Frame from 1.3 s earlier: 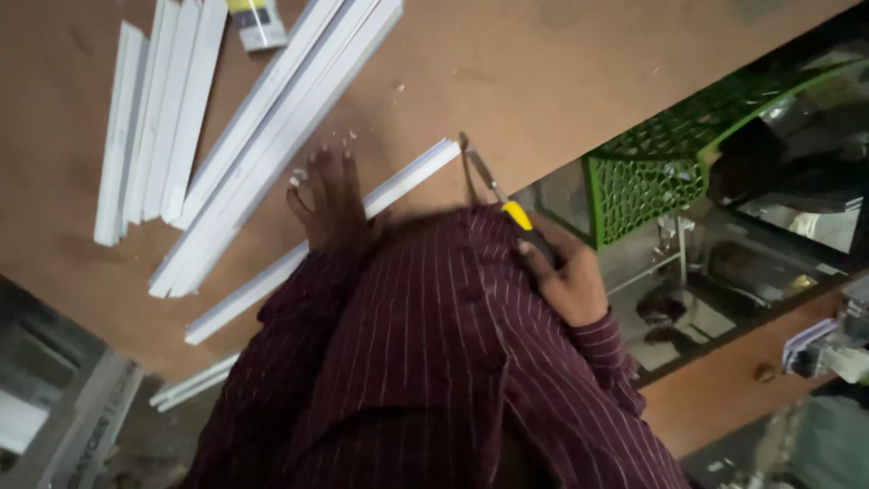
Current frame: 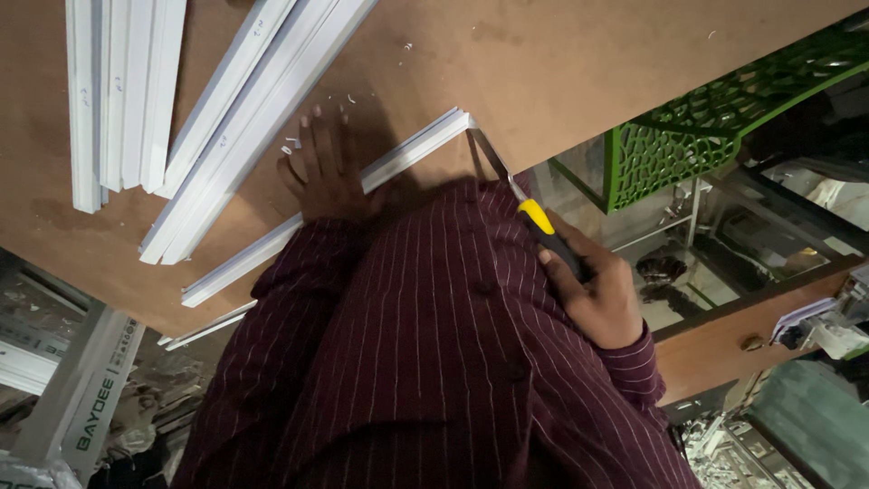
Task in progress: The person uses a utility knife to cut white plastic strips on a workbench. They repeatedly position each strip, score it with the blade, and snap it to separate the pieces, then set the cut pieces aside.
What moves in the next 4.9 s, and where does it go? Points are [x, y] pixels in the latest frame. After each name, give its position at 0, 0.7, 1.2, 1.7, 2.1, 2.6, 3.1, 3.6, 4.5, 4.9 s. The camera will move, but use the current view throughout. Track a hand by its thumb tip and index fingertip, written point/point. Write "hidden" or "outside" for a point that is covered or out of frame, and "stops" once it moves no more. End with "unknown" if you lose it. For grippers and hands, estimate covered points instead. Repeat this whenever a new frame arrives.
chisel with yellow and black handle: [530, 211] [530, 210] [527, 210] [521, 208] [526, 208] [529, 207] [521, 208] [505, 209] [492, 197] [492, 193]
white plastic strip: [367, 179] [367, 181] [366, 182] [365, 184] [367, 187] [369, 185] [369, 186] [374, 196] [371, 185] [369, 184]
left hand: [390, 169]/[340, 118] [387, 172]/[339, 120] [386, 178]/[340, 121] [392, 176]/[341, 123] [393, 178]/[344, 125] [392, 182]/[347, 124] [396, 180]/[344, 123] [387, 178]/[353, 133] stops
right hand: [546, 257]/[552, 214] [546, 256]/[556, 214] [543, 260]/[552, 214] [540, 260]/[544, 209] [543, 262]/[552, 210] [544, 259]/[555, 210] [538, 258]/[542, 208] [524, 262]/[530, 210] [506, 252]/[512, 199] [508, 246]/[521, 197]

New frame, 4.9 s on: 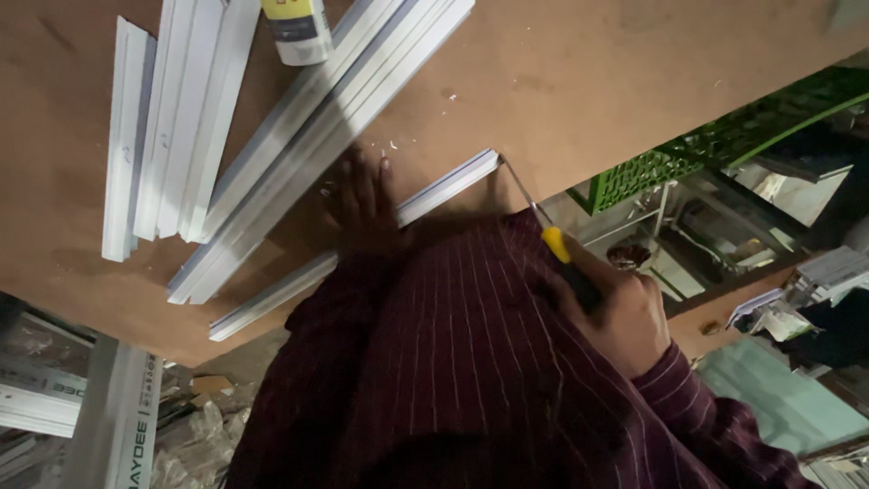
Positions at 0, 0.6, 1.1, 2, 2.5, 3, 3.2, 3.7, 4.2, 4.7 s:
chisel with yellow and black handle: [550, 235] [543, 235] [544, 233] [528, 230] [552, 231] [673, 231] [678, 200] [597, 30] stops
white plastic strip: [401, 215] [399, 215] [400, 212] [401, 221] [395, 215] [405, 225] [400, 213] [376, 214] [342, 252] [433, 212]
left hand: [428, 210]/[381, 160] [429, 206]/[384, 160] [430, 212]/[383, 158] [434, 210]/[390, 162] [424, 208]/[377, 157] [433, 214]/[379, 159] [434, 208]/[381, 153] [362, 204]/[335, 183] [374, 272]/[344, 262] [407, 258]/[381, 253]
right hand: [558, 282]/[569, 234] [555, 284]/[561, 234] [557, 283]/[563, 230] [549, 278]/[558, 230] [571, 277]/[577, 230] [666, 270]/[674, 235] [681, 232]/[670, 197] [555, 140]/[553, 100] [536, 198]/[532, 166] [562, 140]/[539, 108]

